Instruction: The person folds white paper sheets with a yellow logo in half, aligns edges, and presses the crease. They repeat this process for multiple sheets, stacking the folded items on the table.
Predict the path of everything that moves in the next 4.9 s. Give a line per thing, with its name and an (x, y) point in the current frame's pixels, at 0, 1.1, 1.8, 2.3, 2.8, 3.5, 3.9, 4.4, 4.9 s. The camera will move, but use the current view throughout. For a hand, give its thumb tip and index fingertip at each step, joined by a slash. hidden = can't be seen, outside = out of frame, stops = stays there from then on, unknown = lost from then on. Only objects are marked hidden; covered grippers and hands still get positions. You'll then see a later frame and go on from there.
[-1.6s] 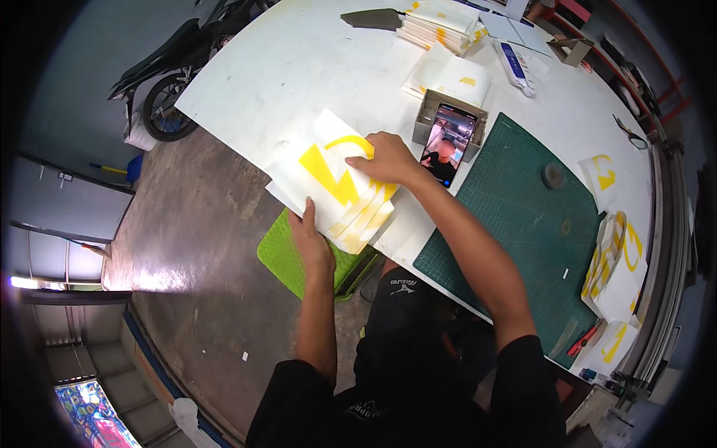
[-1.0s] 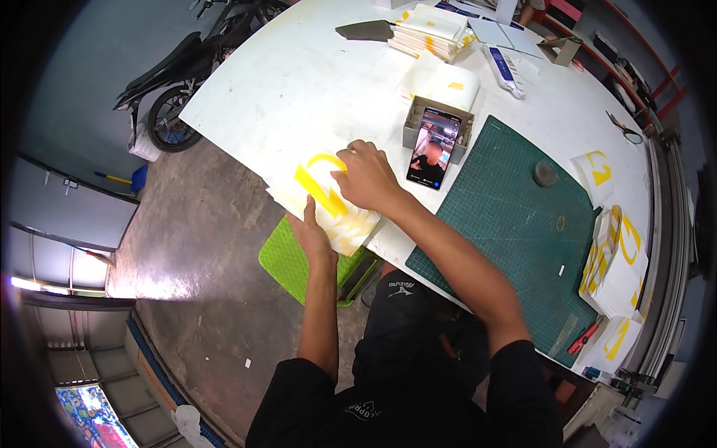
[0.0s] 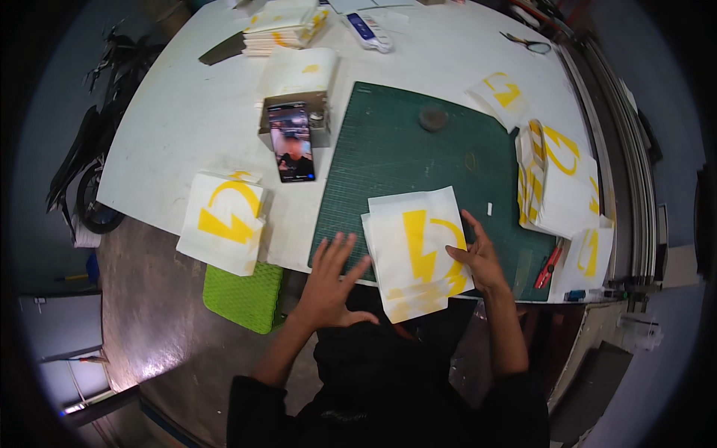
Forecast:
stack of white paper bags with yellow logo: (417, 253) (445, 221) (440, 265) (433, 244) (433, 251) (451, 220) (441, 202) (441, 159) (443, 159)
left hand: (374, 298)/(367, 251) (416, 249)/(392, 199) (413, 263)/(397, 245) (405, 256)/(395, 237) (404, 253)/(402, 236) (418, 229)/(411, 208) (373, 209)/(361, 193) (384, 233)/(372, 215) (375, 235)/(364, 222)
right hand: (447, 247)/(462, 211) (461, 254)/(476, 221) (457, 272)/(467, 250) (452, 262)/(461, 240) (456, 262)/(462, 243) (478, 257)/(479, 245) (451, 242)/(450, 229) (452, 199)/(450, 184) (449, 251)/(448, 241)

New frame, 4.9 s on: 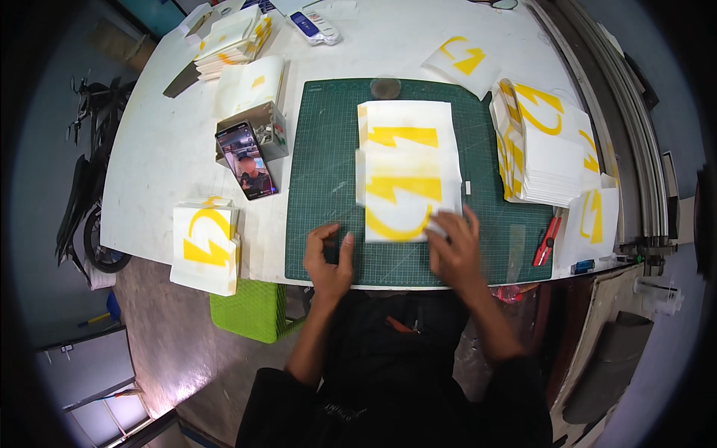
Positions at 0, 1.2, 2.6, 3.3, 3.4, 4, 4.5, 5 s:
white paper bag with yellow logo: (410, 199) (398, 242) (409, 241) (405, 231) (403, 230) (405, 243) stops
left hand: (350, 237)/(336, 226) (361, 257)/(350, 241) (373, 268)/(354, 236) (375, 253)/(354, 211) (370, 247)/(348, 211) (382, 265)/(363, 225) (374, 262)/(352, 215) (376, 256)/(347, 217)
right hand: (432, 241)/(429, 232) (451, 248)/(456, 247) (448, 270)/(447, 250) (441, 254)/(440, 247) (439, 251)/(439, 247) (432, 263)/(448, 245) (433, 267)/(447, 246) (445, 266)/(458, 256)

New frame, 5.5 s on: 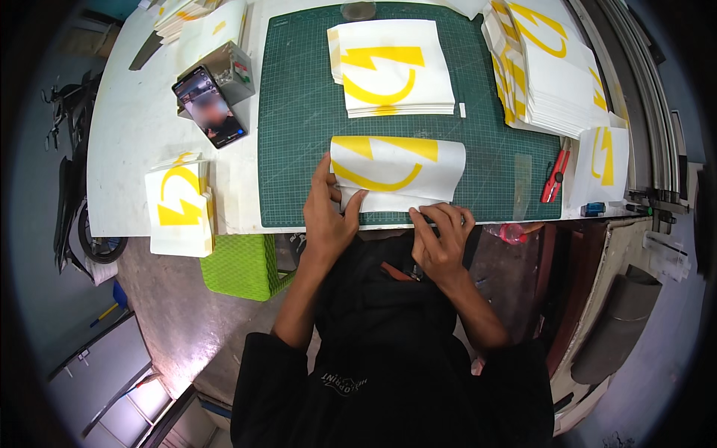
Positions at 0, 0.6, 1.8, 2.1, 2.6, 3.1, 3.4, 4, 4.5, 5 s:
white paper bag with yellow logo: (395, 174) (397, 180) (398, 181) (394, 168) (394, 174) (392, 174) (393, 174) (394, 174) (394, 193) (393, 192)
left hand: (360, 193)/(327, 155) (358, 214)/(347, 198) (389, 245)/(372, 211) (386, 243)/(376, 208) (395, 256)/(377, 224) (398, 256)/(380, 221) (389, 251)/(377, 211) (376, 208)/(380, 180) (375, 229)/(383, 214) (367, 233)/(377, 214)
right hand: (419, 226)/(414, 211) (412, 235)/(414, 218) (418, 235)/(429, 210) (369, 228)/(382, 187) (338, 199)/(360, 152) (404, 169)/(432, 132) (381, 249)/(394, 200) (425, 207)/(423, 188) (417, 233)/(417, 220) (423, 231)/(418, 221)

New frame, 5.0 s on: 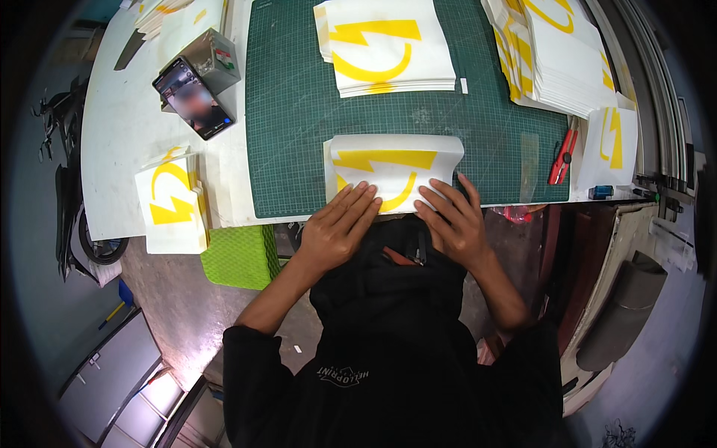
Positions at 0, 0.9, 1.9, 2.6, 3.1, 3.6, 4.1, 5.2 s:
left hand: (366, 219)/(376, 199) (384, 235)/(379, 196) (417, 244)/(399, 194) (413, 244)/(398, 200) (414, 246)/(402, 201) (411, 246)/(409, 206) (417, 247)/(403, 201) (391, 193)/(375, 145)
right hand: (426, 215)/(420, 205) (432, 215)/(429, 201) (402, 178)/(390, 155) (373, 204)/(372, 161) (356, 210)/(367, 158) (329, 192)/(343, 138) (356, 189)/(371, 138) (386, 227)/(405, 174)

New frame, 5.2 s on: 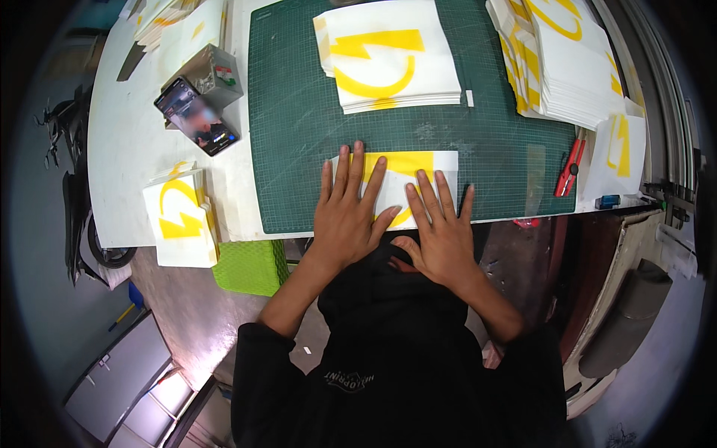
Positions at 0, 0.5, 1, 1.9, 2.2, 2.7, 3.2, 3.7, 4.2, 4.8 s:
white paper bag with yellow logo: (395, 192) (397, 190) (396, 189) (395, 188) (394, 193) (403, 187) (397, 186) (414, 144) (419, 176) (422, 177)
left hand: (397, 207)/(381, 159) (391, 202)/(373, 152) (382, 196)/(366, 151) (409, 183)/(400, 139) (388, 181)/(377, 156) (382, 196)/(382, 184) (375, 204)/(369, 189) (316, 186)/(310, 128) (339, 175)/(332, 142) (330, 157)/(342, 137)
right hand: (392, 241)/(411, 188) (386, 213)/(405, 162) (414, 239)/(440, 189) (478, 231)/(497, 202) (484, 239)/(492, 221) (455, 226)/(475, 198) (424, 217)/(424, 208) (504, 179)/(497, 173) (496, 193)/(486, 198) (482, 197)/(476, 197)

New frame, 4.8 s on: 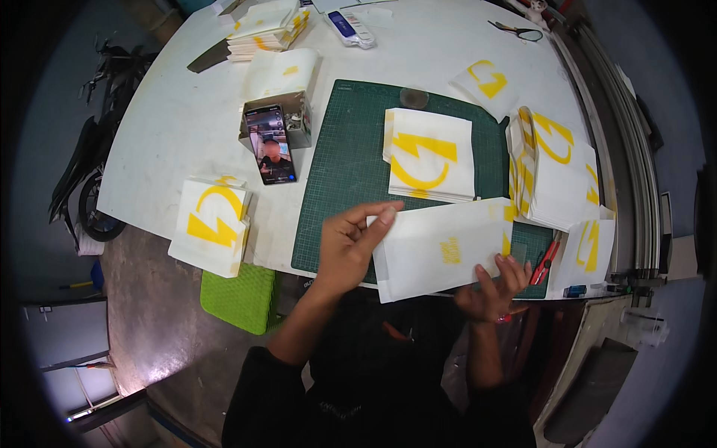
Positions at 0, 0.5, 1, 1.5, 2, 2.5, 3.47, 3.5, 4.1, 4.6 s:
white paper bag with yellow logo: (441, 249) (429, 257) (417, 265) (411, 263) (434, 203) (438, 208) (440, 210) (441, 207) (490, 206) (410, 226)
left hand: (389, 217)/(397, 207) (399, 242)/(396, 203) (400, 252)/(401, 210) (401, 229)/(396, 187) (419, 220)/(415, 209) (421, 230)/(419, 217) (412, 247)/(419, 229) (409, 246)/(415, 229) (381, 237)/(384, 220) (387, 237)/(384, 225)
right hand: (476, 274)/(474, 270) (442, 287)/(451, 277) (448, 276)/(463, 260) (434, 284)/(443, 273) (434, 264)/(446, 229) (442, 267)/(449, 234) (433, 275)/(458, 240) (436, 273)/(463, 239) (496, 238)/(501, 215) (436, 249)/(442, 238)

